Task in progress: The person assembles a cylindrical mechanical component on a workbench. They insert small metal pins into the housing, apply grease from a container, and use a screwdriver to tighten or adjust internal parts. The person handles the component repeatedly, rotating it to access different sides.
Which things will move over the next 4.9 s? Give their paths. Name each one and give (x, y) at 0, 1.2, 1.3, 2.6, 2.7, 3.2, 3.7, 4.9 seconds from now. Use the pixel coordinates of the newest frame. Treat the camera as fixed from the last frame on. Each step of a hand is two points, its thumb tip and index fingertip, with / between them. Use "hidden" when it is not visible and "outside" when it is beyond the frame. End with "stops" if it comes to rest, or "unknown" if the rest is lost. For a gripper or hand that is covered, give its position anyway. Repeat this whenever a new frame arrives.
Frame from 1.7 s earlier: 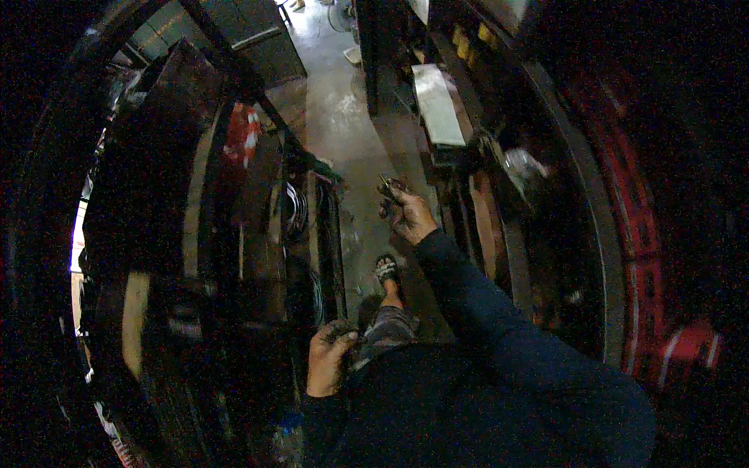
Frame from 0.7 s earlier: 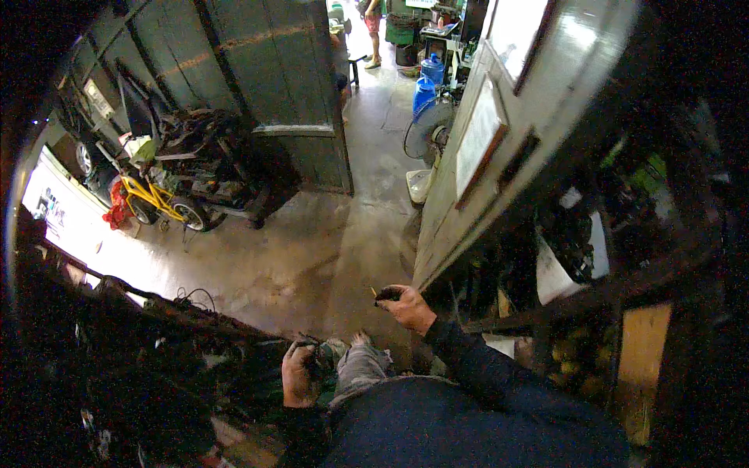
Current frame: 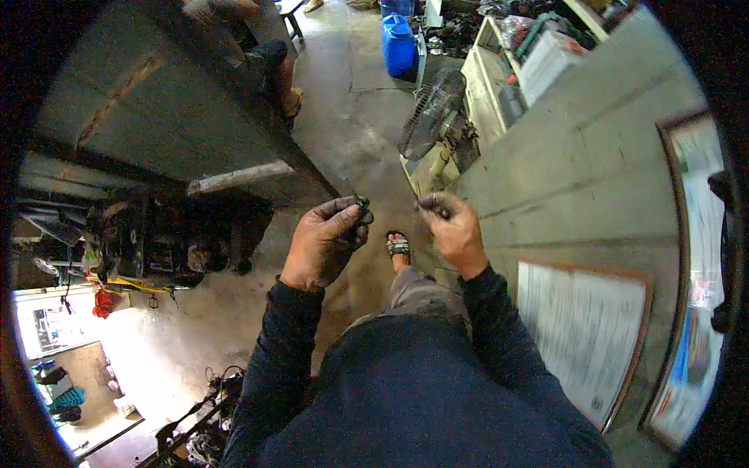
long metal bolt: (418, 197) (267, 41) (263, 35) outside outside outside outside outside
dark metal bolt: (356, 198) (261, 48) (258, 41) outside outside outside outside outside
left hand: (353, 210)/(359, 209) (263, 48)/(269, 50) (260, 41)/(265, 43) outside outside outside outside outside
right hand: (422, 210)/(420, 204) (278, 41)/(273, 40) (275, 34)/(271, 33) outside outside outside outside outside

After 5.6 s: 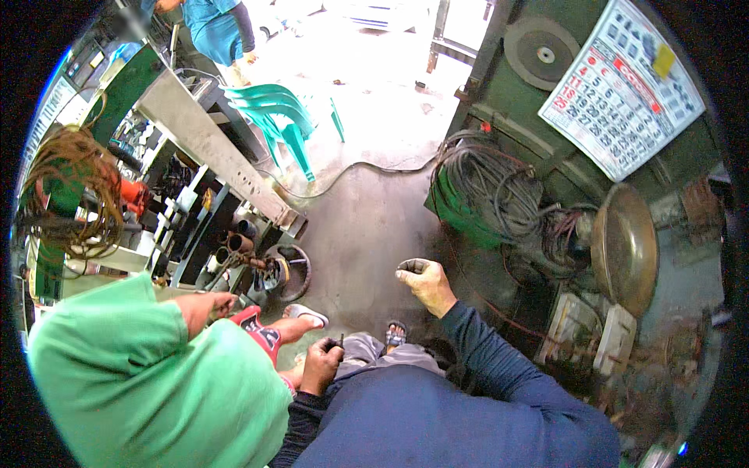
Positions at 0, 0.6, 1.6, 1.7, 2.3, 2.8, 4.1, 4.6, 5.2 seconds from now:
long metal bolt: (404, 289) (420, 127) (341, 22) (338, 19) (267, 32) (223, 47) (138, 131) (123, 140) (130, 135)
dark metal bolt: (341, 342) (368, 109) (311, 22) (307, 19) (246, 36) (207, 52) hidden hidden hidden
left hand: (338, 348)/(340, 352) (365, 110)/(364, 116) (315, 21)/(313, 25) (309, 18)/(308, 22) (248, 28)/(247, 30) (210, 49)/(210, 53) (160, 117)/(164, 117) (146, 117)/(146, 121) (145, 120)/(145, 121)
right hand: (399, 273)/(398, 273) (426, 125)/(425, 127) (344, 21)/(345, 23) (339, 19)/(340, 21) (257, 28)/(255, 31) (222, 47)/(223, 48) (137, 130)/(138, 131) (122, 138)/(124, 140) (129, 134)/(131, 135)

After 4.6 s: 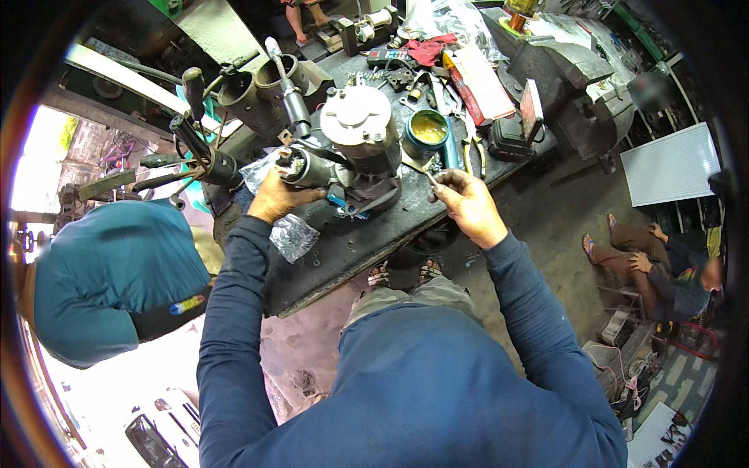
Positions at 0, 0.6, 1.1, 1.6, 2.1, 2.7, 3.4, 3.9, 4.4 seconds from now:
long metal bolt: (432, 180) (431, 227) (393, 218) (354, 250) (357, 247) (364, 226) hidden hidden hidden
cylindrical starter solenoid: (304, 168) (316, 186) (332, 221) (330, 216) (326, 219) (323, 215) (329, 219) stops
left hand: (322, 199)/(314, 169) (337, 205)/(324, 182) (372, 215)/(359, 213) (366, 225)/(354, 222) (365, 225)/(331, 191) (351, 214)/(328, 196) stops
right hand: (437, 191)/(434, 189) (433, 233)/(431, 231) (399, 227)/(393, 221) (380, 250)/(363, 234) (384, 245)/(373, 232) (370, 233)/(366, 234) (369, 222)/(365, 224) (372, 214)/(367, 223) (366, 216)/(362, 231)

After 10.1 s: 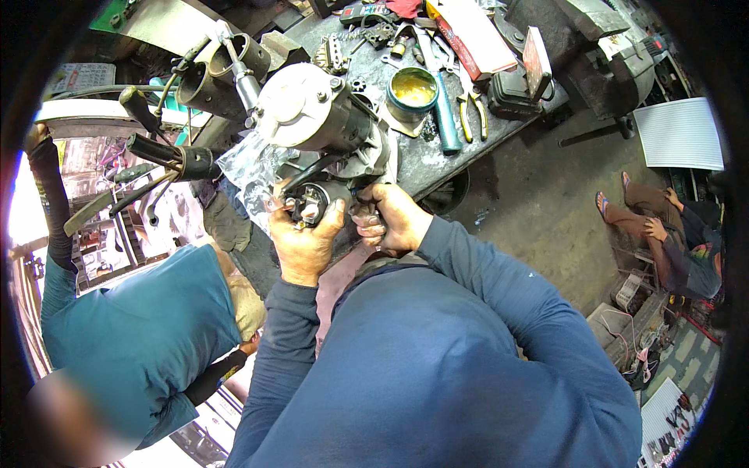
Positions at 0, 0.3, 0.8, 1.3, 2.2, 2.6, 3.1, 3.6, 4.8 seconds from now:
cylindrical starter solenoid: (318, 201) (319, 200) (318, 201) (317, 203) (315, 199) (320, 201) (324, 201) (407, 138) (432, 127)
starter motor with silver end cap: (323, 121) (323, 121) (323, 121) (323, 121) (323, 121) (323, 121) (327, 124) (324, 132) (352, 134)
left hand: (341, 206)/(305, 182) (342, 205)/(307, 183) (338, 202)/(311, 184) (340, 204)/(304, 181) (334, 201)/(304, 181) (340, 217)/(305, 179) (331, 225)/(312, 186) (426, 167)/(396, 145) (419, 132)/(435, 95)
right hand: (356, 192)/(370, 210) (357, 191)/(369, 210) (356, 193)/(372, 211) (356, 195)/(367, 211) (348, 193)/(360, 209) (381, 202)/(384, 224) (385, 176)/(385, 190) (390, 99)/(388, 111) (424, 143)/(419, 140)

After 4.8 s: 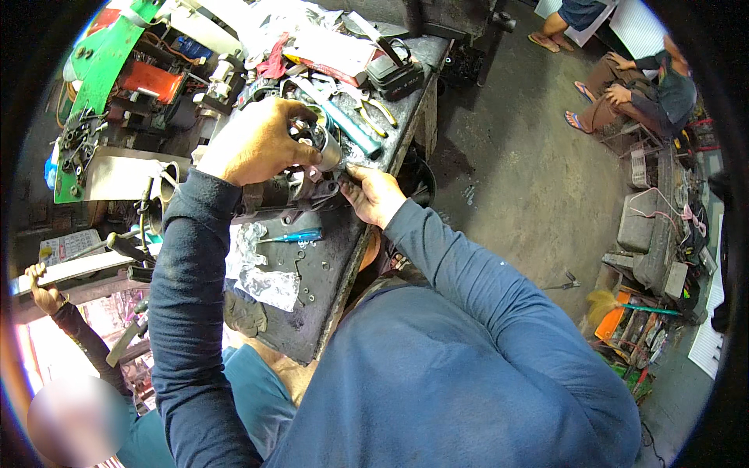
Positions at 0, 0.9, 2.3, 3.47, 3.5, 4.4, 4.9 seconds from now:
starter motor with silver end cap: (279, 191) (274, 194) (276, 198) (279, 206) (279, 206) (285, 200) hidden
right hand: (349, 163)/(344, 163) (333, 173)/(330, 173) (338, 174)/(330, 173) (337, 180)/(326, 178) (336, 179)/(326, 178) (344, 173)/(335, 168) (337, 178)/(318, 141)

